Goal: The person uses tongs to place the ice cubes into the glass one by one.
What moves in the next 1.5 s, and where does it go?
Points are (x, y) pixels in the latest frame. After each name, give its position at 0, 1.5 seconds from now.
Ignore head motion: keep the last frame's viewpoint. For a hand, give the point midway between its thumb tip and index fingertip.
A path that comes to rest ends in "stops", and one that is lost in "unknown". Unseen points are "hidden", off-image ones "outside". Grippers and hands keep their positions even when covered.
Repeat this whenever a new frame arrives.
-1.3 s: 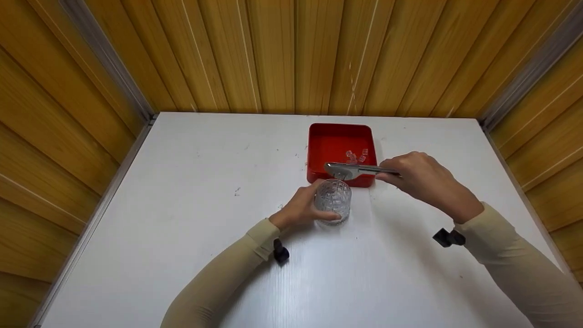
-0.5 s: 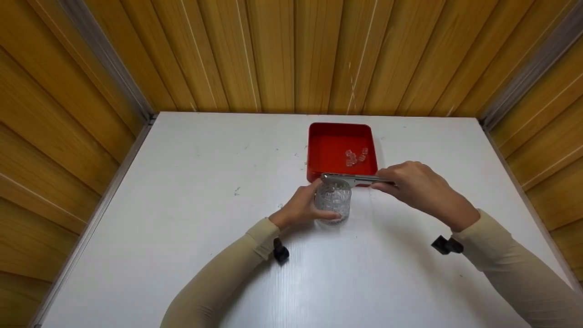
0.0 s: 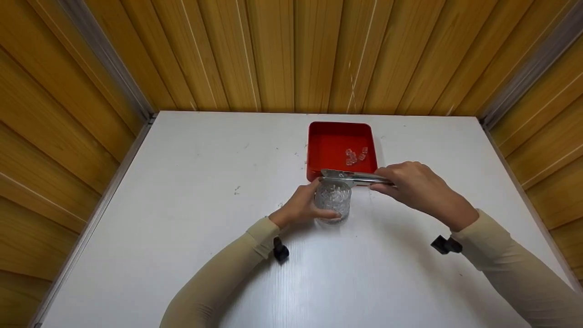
metal tongs: (357, 178) (363, 145)
right hand: (377, 189) (383, 157)

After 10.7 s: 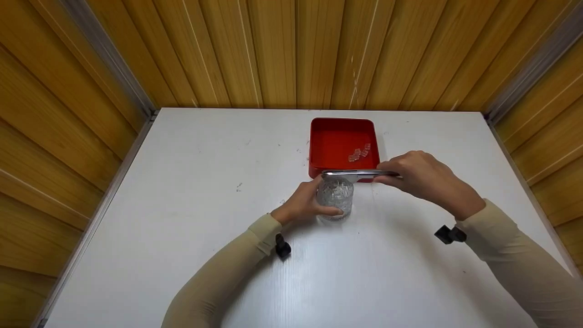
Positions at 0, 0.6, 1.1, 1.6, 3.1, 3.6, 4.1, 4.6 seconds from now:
metal tongs: (360, 173) (360, 175) (359, 174) (359, 174) (359, 173) (360, 171) (364, 154) (368, 148)
right hand: (380, 184) (380, 187) (380, 186) (379, 185) (379, 186) (380, 183) (385, 168) (389, 159)

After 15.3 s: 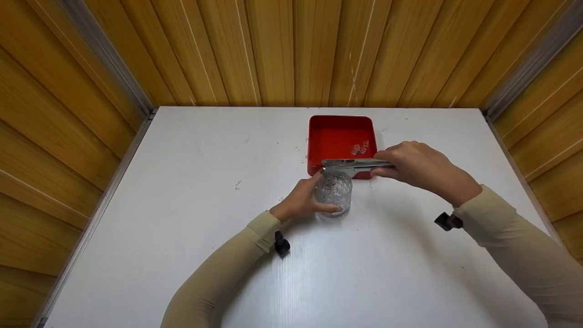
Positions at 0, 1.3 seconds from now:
metal tongs: (357, 165) (368, 133)
right hand: (378, 177) (386, 145)

